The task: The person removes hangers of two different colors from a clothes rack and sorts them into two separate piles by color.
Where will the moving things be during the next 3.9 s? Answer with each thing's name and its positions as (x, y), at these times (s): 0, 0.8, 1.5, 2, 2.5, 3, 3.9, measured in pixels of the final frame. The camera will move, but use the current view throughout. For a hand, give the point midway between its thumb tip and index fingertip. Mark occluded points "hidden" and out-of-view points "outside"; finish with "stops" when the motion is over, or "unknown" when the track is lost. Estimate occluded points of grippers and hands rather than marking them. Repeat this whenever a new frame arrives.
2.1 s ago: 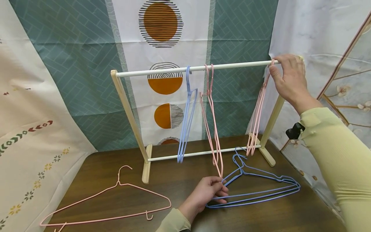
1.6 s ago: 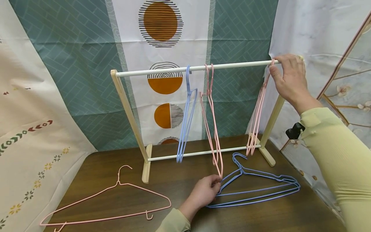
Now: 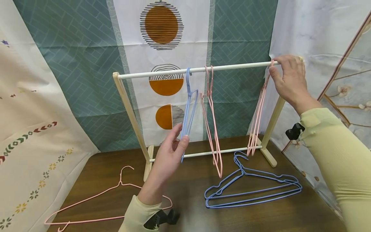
blue wire hanger: (187, 118) (186, 116) (166, 109) (157, 113) (160, 125) (172, 143) (219, 163)
left hand: (183, 130) (181, 131) (159, 132) (142, 140) (140, 147) (154, 154) (194, 168)

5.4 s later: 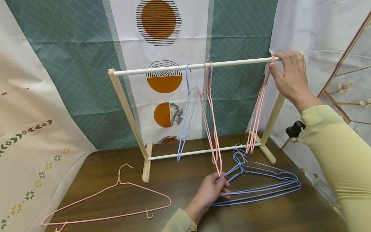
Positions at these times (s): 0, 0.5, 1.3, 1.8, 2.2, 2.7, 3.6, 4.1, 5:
blue wire hanger: (188, 117) (188, 117) (188, 117) (188, 117) (188, 117) (189, 115) (183, 108) (170, 111) (169, 128)
left hand: (227, 180) (220, 178) (182, 149) (169, 137) (179, 132) (185, 129) (177, 129) (162, 135) (156, 149)

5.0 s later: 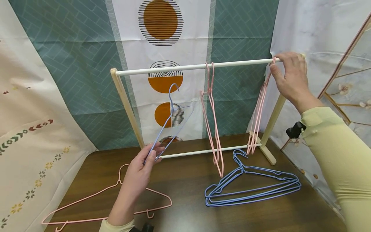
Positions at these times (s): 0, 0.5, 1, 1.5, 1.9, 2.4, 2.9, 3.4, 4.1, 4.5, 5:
blue wire hanger: (170, 128) (179, 143) (198, 154) (214, 160) (234, 166) (249, 177) (251, 183) stops
left hand: (157, 148) (164, 153) (174, 160) (189, 164) (208, 169) (225, 176) (225, 177) (214, 167) (203, 118) (208, 104) (214, 101)

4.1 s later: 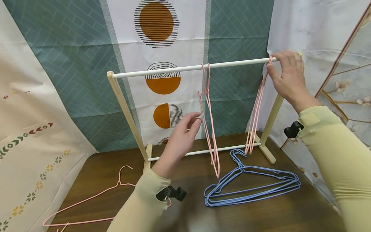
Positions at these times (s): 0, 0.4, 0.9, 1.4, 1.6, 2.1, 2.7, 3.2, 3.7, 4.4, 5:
pink hanger with notched shoulders: (206, 121) (207, 121) (208, 122) (190, 117) (185, 119) (169, 132) (165, 155) (146, 176) (124, 184) (113, 193) (113, 197)
left hand: (200, 118) (205, 104) (210, 101) (195, 96) (189, 98) (172, 120) (161, 144) (145, 156) (126, 164) (116, 172) (114, 179)

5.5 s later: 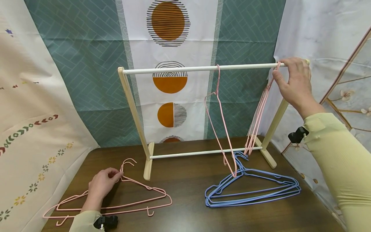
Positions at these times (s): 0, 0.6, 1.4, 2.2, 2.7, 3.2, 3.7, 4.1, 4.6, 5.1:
pink hanger with small hooks: (220, 130) (220, 130) (220, 130) (220, 130) (225, 131) (218, 130) (208, 126) (205, 137) (191, 165) (184, 164)
left hand: (118, 173) (127, 157) (176, 126) (213, 93) (221, 92) (220, 92) (219, 92) (216, 114) (201, 150) (189, 155)

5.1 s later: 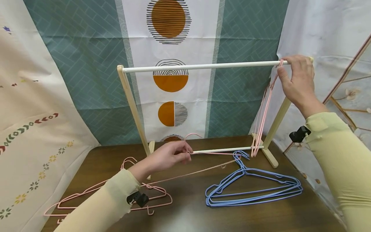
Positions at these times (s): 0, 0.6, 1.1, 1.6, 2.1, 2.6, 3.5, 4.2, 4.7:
pink hanger with small hooks: (184, 164) (167, 169) (143, 180) (124, 181) (117, 184) (114, 186) (117, 192) stops
left hand: (189, 155) (167, 153) (145, 158) (129, 161) (123, 164) (121, 162) (124, 157) (179, 141) (223, 118)

